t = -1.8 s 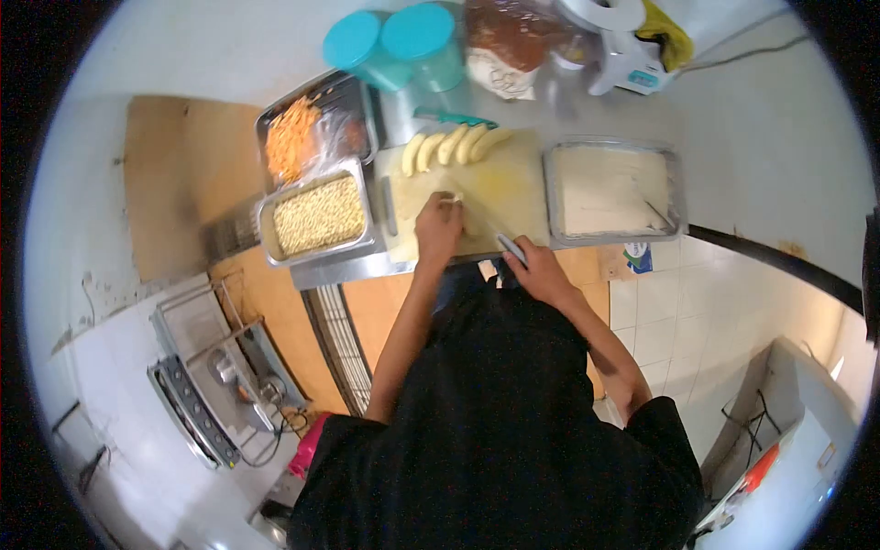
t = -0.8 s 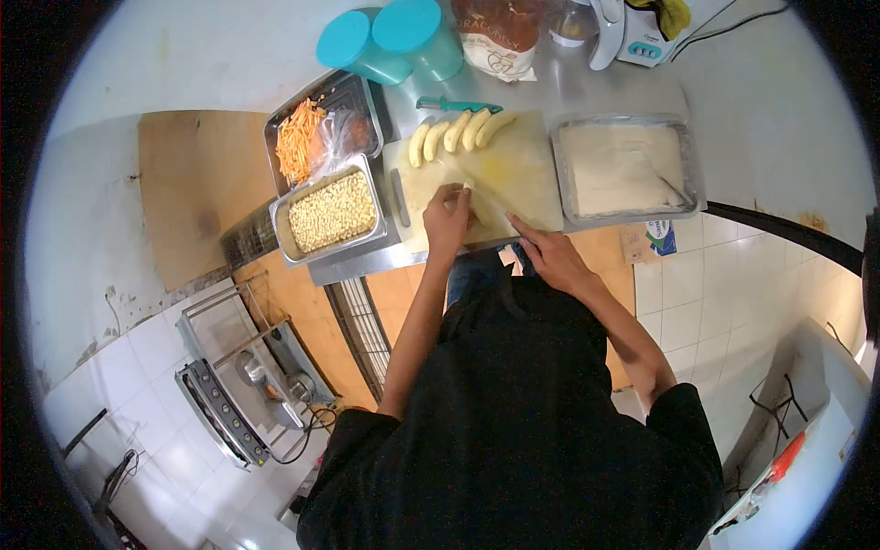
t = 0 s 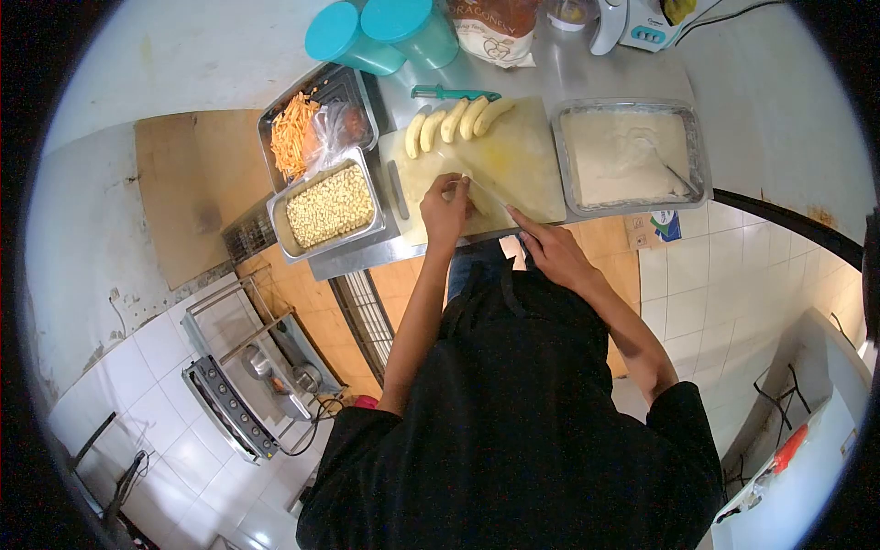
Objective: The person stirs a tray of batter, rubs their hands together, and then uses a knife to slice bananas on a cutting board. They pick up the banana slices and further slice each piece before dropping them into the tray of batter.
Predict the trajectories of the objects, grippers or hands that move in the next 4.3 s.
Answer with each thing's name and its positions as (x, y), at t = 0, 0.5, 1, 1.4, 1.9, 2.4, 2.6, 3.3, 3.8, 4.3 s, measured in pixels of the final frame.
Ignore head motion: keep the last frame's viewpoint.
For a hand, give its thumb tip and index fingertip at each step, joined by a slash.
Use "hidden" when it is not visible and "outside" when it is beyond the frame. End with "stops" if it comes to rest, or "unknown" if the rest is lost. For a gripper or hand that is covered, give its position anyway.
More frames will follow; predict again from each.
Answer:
large kitchen knife: (492, 197) (494, 194) (493, 188) (493, 189) (494, 190) (498, 188) (495, 182) (518, 178) (548, 174) (497, 188)
right hand: (524, 232)/(511, 202) (526, 232)/(512, 203) (526, 229)/(513, 200) (523, 229)/(512, 198) (526, 228)/(512, 199) (537, 233)/(525, 202) (538, 229)/(525, 198) (557, 226)/(552, 198) (579, 230)/(581, 201) (531, 234)/(519, 202)

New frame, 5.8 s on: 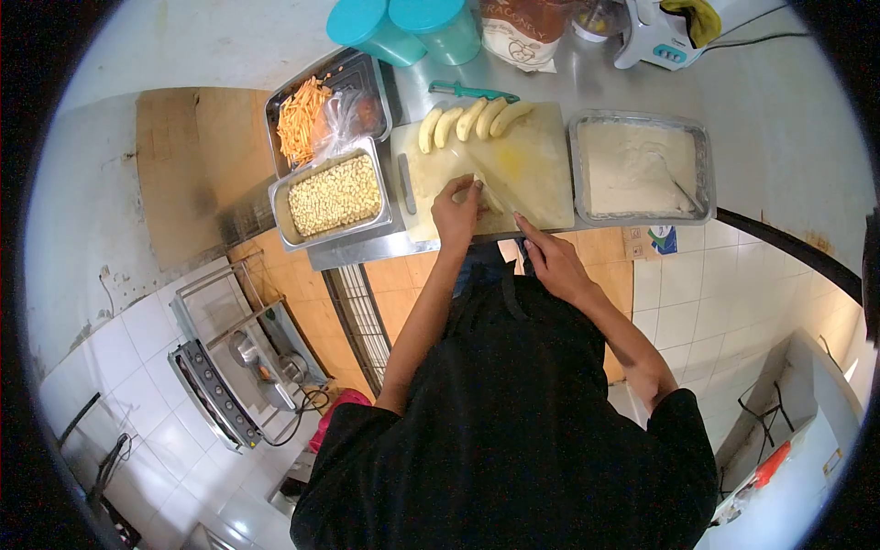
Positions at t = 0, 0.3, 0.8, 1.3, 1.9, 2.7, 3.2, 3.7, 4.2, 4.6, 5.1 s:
large kitchen knife: (502, 195) (501, 194) (501, 195) (501, 196) (506, 199) (522, 161) (532, 139) (567, 121) (562, 120) (541, 126) (535, 119)
peeled banana: (488, 195) (488, 194) (489, 194) (489, 193) (488, 193) (480, 189) (500, 160) (516, 151) (523, 146) (509, 150) (495, 149)
left hand: (478, 179)/(473, 176) (478, 180)/(474, 176) (477, 180)/(473, 176) (478, 180)/(473, 175) (482, 182)/(466, 173) (483, 192)/(486, 169) (497, 156)/(513, 144) (508, 137)/(527, 137) (528, 146)/(533, 134) (526, 151)/(524, 129) (513, 152)/(509, 131)
right hand: (529, 242)/(519, 212) (529, 241)/(519, 211) (529, 242)/(518, 211) (528, 243)/(519, 211) (531, 239)/(521, 209) (553, 217)/(552, 181) (567, 204)/(559, 180) (588, 184)/(581, 192) (591, 180)/(583, 191) (577, 182)/(573, 194) (573, 176)/(569, 189)

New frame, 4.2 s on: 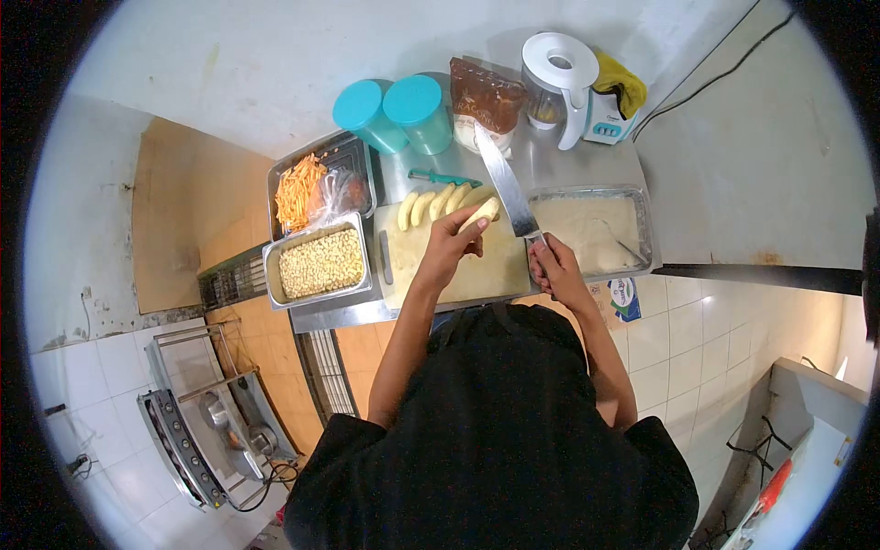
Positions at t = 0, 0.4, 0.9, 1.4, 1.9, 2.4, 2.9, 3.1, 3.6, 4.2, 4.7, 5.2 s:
large kitchen knife: (512, 195) (495, 202) (490, 196) (488, 202) (488, 209) (496, 210) (487, 217) (484, 219) (485, 224) (473, 250) (457, 264) (484, 264)
peeled banana: (480, 216) (470, 219) (460, 218) (460, 223) (462, 228) (452, 233) (454, 241) (456, 243) (457, 252) (459, 263) stops
left hand: (485, 217)/(490, 209) (483, 221)/(482, 205) (472, 222)/(470, 207) (471, 227)/(469, 211) (474, 231)/(472, 216) (448, 229)/(458, 213) (453, 242)/(449, 219) (451, 242)/(446, 222) (448, 257)/(445, 236) (447, 271)/(447, 254) stops
right hand: (536, 241)/(532, 253) (525, 244)/(523, 256) (522, 240)/(520, 252) (520, 245)/(519, 257) (521, 249)/(521, 262) (522, 250)/(520, 262) (515, 256)/(514, 267) (513, 257)/(511, 269) (514, 260)/(512, 272) (502, 282)/(502, 279) (473, 300)/(479, 286) (487, 305)/(496, 296)

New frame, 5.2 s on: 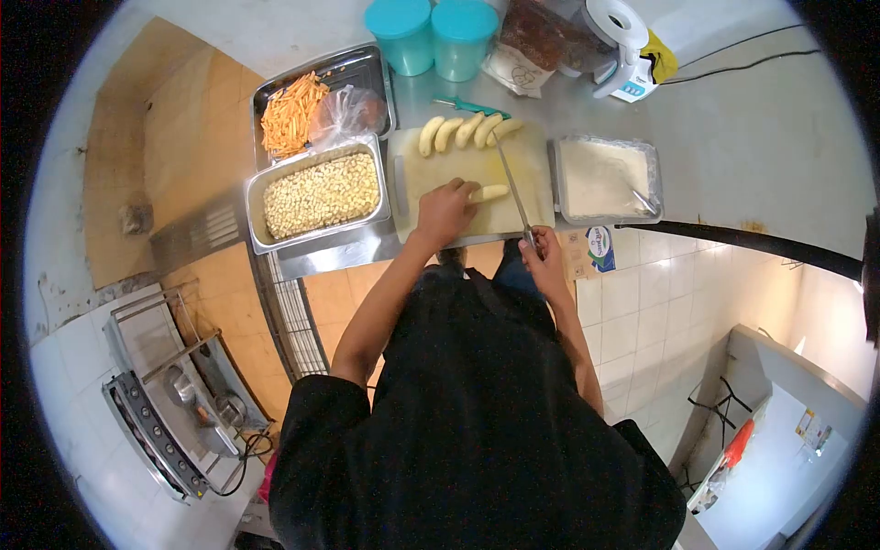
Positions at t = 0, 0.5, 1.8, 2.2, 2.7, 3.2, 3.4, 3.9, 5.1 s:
large kitchen knife: (517, 197) (518, 183) (524, 185) (530, 177) (507, 178) (518, 182) (525, 184) (533, 203) (521, 209)
left hand: (475, 203)/(475, 185) (475, 193)/(471, 177) (491, 202)/(487, 177) (496, 200)/(495, 183) (485, 185)/(468, 169) (493, 189)/(476, 165) (496, 190)/(483, 165) (491, 201)/(496, 185) (500, 187)/(489, 174)
right hand: (520, 239)/(526, 230) (529, 227)/(535, 218) (533, 224)/(536, 220) (540, 214)/(541, 212) (530, 210)/(529, 204) (543, 212)/(536, 192) (549, 214)/(540, 191) (548, 235)/(551, 210) (539, 249)/(537, 225)

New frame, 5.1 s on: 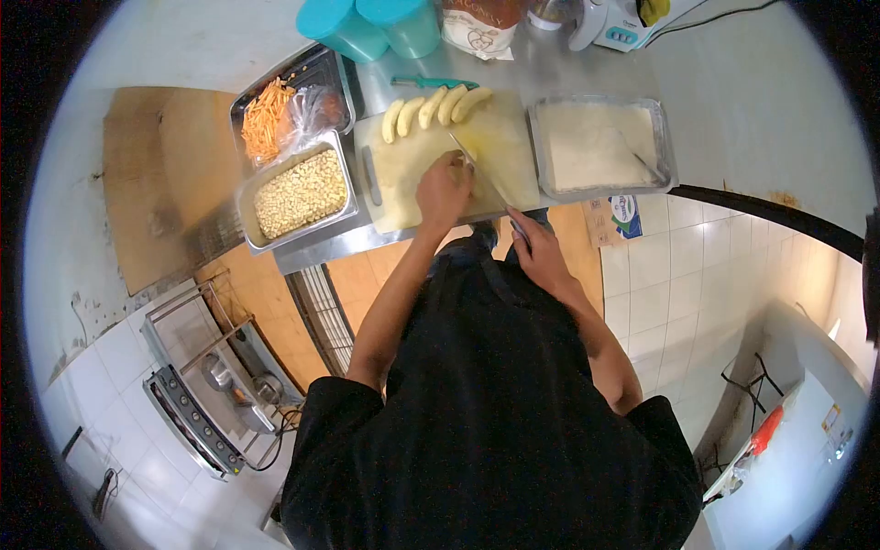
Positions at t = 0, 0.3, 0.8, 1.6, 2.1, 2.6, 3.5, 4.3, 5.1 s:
right hand: (515, 231)/(511, 204) (515, 234)/(512, 206) (512, 230)/(508, 201) (512, 230)/(505, 205) (517, 226)/(510, 199) (519, 223)/(511, 197) (516, 217)/(509, 194) (517, 219)/(509, 193) (528, 216)/(518, 188)

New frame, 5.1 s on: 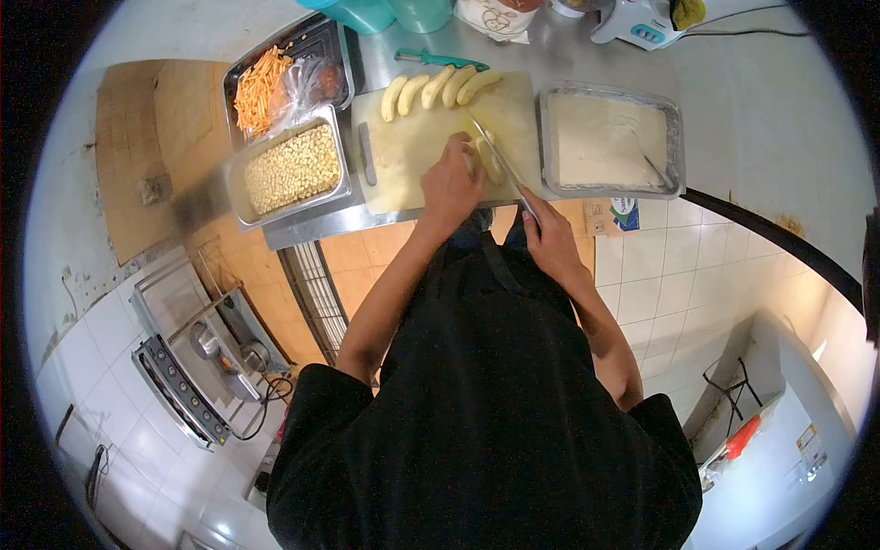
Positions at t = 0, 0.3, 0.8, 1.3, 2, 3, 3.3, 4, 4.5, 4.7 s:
large kitchen knife: (505, 165) (514, 162) (496, 164) (483, 170) hidden (486, 173) stops
peeled banana: (488, 159) (487, 156) (472, 153) stops
left hand: (479, 161)/(467, 135) (502, 162)/(471, 141) (480, 163)/(460, 138) (466, 155)/(457, 138) (463, 151)/(457, 138) (467, 152)/(460, 141) (467, 153)/(460, 142) (467, 152)/(460, 145) (471, 158)/(459, 148) (469, 159)/(457, 147)
right hand: (528, 211)/(522, 181) (530, 207)/(528, 182) (518, 211)/(514, 184) (509, 216)/(506, 188) unknown

